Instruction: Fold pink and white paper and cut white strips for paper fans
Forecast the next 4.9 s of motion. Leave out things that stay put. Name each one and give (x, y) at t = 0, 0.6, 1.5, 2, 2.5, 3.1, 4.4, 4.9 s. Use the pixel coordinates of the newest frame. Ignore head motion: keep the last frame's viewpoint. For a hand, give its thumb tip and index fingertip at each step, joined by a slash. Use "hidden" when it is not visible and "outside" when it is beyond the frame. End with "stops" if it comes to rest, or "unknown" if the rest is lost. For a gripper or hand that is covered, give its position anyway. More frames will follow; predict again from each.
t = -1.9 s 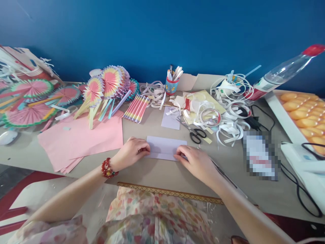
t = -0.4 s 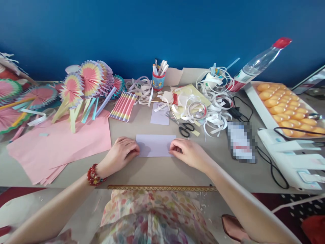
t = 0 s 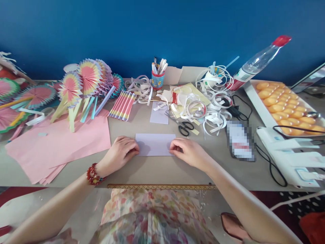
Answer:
lavender folded paper: (155, 144) (155, 145) (155, 145) (155, 144) (156, 145) (156, 144) (156, 144) (146, 144)
left hand: (139, 150)/(137, 153) (139, 149)/(137, 153) (139, 150)/(137, 153) (136, 151)/(151, 151) (132, 160)/(144, 158) (143, 171)/(150, 152) (148, 179)/(153, 151) (143, 171)/(142, 146)
right hand: (173, 150)/(174, 153) (172, 150)/(173, 153) (175, 149)/(173, 153) (177, 151)/(163, 150) (173, 156)/(161, 154) (172, 157)/(161, 154) (172, 156)/(167, 154) (163, 160)/(161, 162)

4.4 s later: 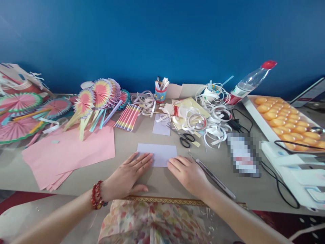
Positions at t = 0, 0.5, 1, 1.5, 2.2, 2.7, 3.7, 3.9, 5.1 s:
lavender folded paper: (157, 155) (148, 154) (158, 157) (153, 162) (154, 160) stops
left hand: (148, 190)/(155, 161) (144, 181)/(144, 156) (145, 159)/(152, 154) (142, 170)/(147, 167) (142, 162)/(141, 164) (140, 160)/(138, 163) stops
right hand: (173, 167)/(168, 165) (164, 170)/(161, 173) (169, 174)/(160, 166) (173, 172)/(167, 169) (168, 162)/(169, 164) (169, 161)/(170, 163) stops

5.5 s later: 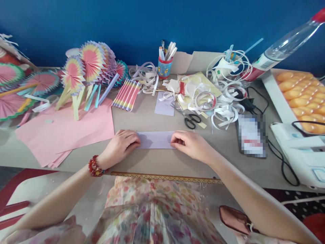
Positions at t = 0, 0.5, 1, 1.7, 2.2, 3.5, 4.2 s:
left hand: (140, 143)/(139, 145) (140, 143)/(139, 145) (140, 143)/(138, 145) (140, 142)/(139, 145) (133, 142)/(150, 142) (131, 169)/(135, 147) (150, 182)/(155, 147)
right hand: (175, 144)/(175, 146) (174, 143)/(175, 146) (176, 144)/(176, 148) (175, 144)/(175, 147) (177, 144)/(164, 144) (174, 148)/(161, 148) (196, 153)/(181, 149)

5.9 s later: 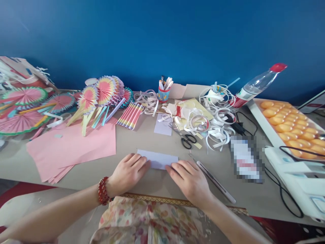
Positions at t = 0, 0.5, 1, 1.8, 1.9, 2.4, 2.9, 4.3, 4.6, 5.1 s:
left hand: (146, 165)/(150, 164) (146, 161)/(144, 163) (145, 157)/(141, 159) (143, 157)/(140, 159) (144, 157)/(140, 159) (142, 158)/(140, 160) (142, 157)/(139, 160) (142, 157)/(139, 159) (141, 157)/(144, 156) (143, 163)/(155, 163)
right hand: (173, 170)/(167, 168) (172, 163)/(168, 164) (170, 160)/(170, 162) (170, 161)/(171, 162) (170, 161)/(171, 162) (169, 161)/(171, 162) (170, 161)/(171, 162) (177, 161)/(174, 164) (177, 161)/(170, 160) (166, 167)/(159, 164)

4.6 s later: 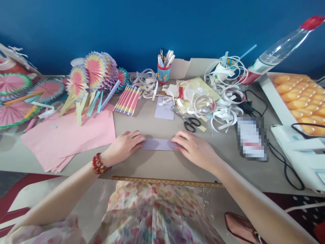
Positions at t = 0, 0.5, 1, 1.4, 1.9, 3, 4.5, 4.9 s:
lavender folded paper: (158, 144) (158, 144) (158, 144) (156, 144) (151, 144) (160, 149) (154, 146) (154, 145)
left hand: (142, 143)/(145, 142) (144, 149)/(157, 149) (132, 159)/(140, 148) (131, 160)/(140, 148) (151, 162)/(158, 149) (147, 153)/(149, 151) (143, 140)/(141, 143) (142, 140)/(139, 143)
right hand: (180, 145)/(173, 144) (169, 152)/(161, 149) (189, 155)/(178, 150) (170, 151)/(166, 147) (166, 155)/(161, 156) (174, 155)/(170, 153) (169, 144)/(172, 146) (169, 144)/(171, 145)

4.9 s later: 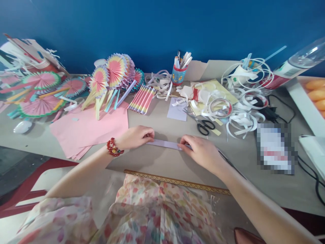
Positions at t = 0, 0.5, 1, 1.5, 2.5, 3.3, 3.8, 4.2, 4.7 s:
left hand: (154, 138)/(151, 140) (154, 137)/(151, 140) (154, 138)/(151, 140) (154, 138)/(151, 140) (154, 138)/(151, 140) (154, 137)/(151, 140) (153, 136)/(152, 134) (166, 183)/(172, 146) (163, 182)/(168, 145)
right hand: (181, 145)/(183, 146) (181, 145)/(183, 146) (181, 145)/(183, 146) (181, 145)/(183, 147) (186, 147)/(188, 150) (187, 146)/(186, 146) (182, 151)/(172, 147) stops

